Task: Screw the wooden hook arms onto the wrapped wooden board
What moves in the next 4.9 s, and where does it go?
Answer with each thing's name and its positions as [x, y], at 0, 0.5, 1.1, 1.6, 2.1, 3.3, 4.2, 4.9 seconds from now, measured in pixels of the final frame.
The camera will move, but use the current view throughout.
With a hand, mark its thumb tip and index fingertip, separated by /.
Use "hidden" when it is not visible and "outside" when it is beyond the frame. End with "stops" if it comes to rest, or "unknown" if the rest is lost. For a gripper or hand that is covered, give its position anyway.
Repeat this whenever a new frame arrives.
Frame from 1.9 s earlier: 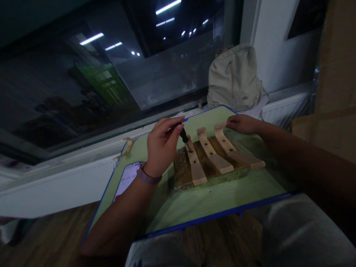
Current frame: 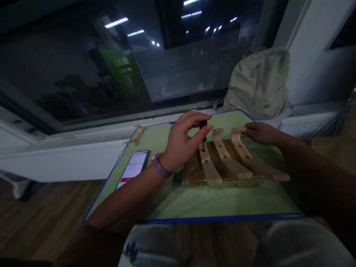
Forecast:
left hand: [210, 125]/[212, 117] [209, 125]/[209, 120] [202, 121]/[208, 114] [204, 122]/[210, 117] [201, 122]/[205, 113] [206, 126]/[209, 116] [201, 122]/[205, 113] [207, 125]/[208, 115]

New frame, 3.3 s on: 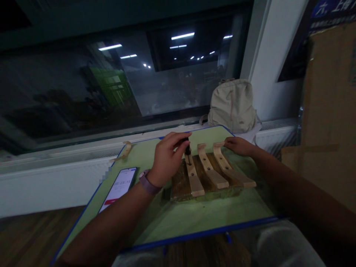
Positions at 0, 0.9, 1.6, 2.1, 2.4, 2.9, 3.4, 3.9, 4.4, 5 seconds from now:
left hand: [190, 142]/[192, 134] [185, 139]/[188, 131] [190, 142]/[191, 133] [189, 142]/[191, 132] [192, 143]/[191, 138] [190, 142]/[193, 135] [191, 143]/[195, 135] [189, 142]/[192, 134] [189, 142]/[193, 130] [185, 138]/[187, 129]

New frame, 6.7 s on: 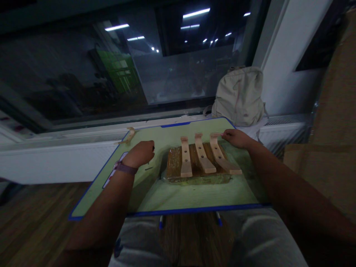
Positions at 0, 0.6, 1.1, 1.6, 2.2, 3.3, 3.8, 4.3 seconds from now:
black-handled screwdriver: [154, 148] [154, 147] [154, 145] [166, 145] [174, 156] stops
small dark screw: hidden hidden hidden [180, 149] [186, 159] stops
left hand: [151, 152]/[152, 152] [148, 155]/[150, 154] [153, 150]/[156, 148] [179, 147]/[178, 145] [185, 158]/[185, 159] stops

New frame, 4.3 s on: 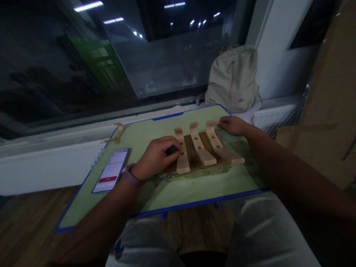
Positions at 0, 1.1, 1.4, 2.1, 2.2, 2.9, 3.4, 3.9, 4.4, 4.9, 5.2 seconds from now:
black-handled screwdriver: [171, 150] [172, 152] [172, 151] [173, 153] [173, 152] [170, 151] [147, 134] [170, 125] [171, 129] [173, 130] [173, 131]
left hand: [181, 151]/[181, 153] [180, 154]/[183, 156] [182, 154]/[183, 155] [183, 153]/[183, 158] [182, 153]/[183, 158] [181, 152]/[183, 155] [136, 110]/[150, 125] [167, 89]/[171, 110] [168, 98]/[171, 118] [172, 97]/[174, 119] [172, 99]/[175, 119]

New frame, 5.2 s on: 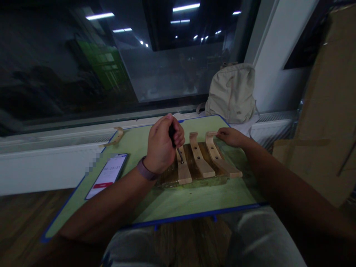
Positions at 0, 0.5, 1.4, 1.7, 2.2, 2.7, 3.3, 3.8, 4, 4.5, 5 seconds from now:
black-handled screwdriver: [174, 142] [174, 142] [181, 140] [182, 141] [182, 141] [182, 140] [184, 139] [182, 138] [184, 141] [183, 140] [181, 139]
left hand: [176, 111]/[176, 130] [175, 110]/[177, 130] [180, 116]/[186, 124] [186, 121]/[180, 123] [183, 118]/[179, 123] [184, 118]/[181, 124] [183, 119]/[186, 114] [179, 118]/[182, 116] [189, 122]/[179, 127] [185, 119]/[186, 126] [181, 116]/[185, 122]

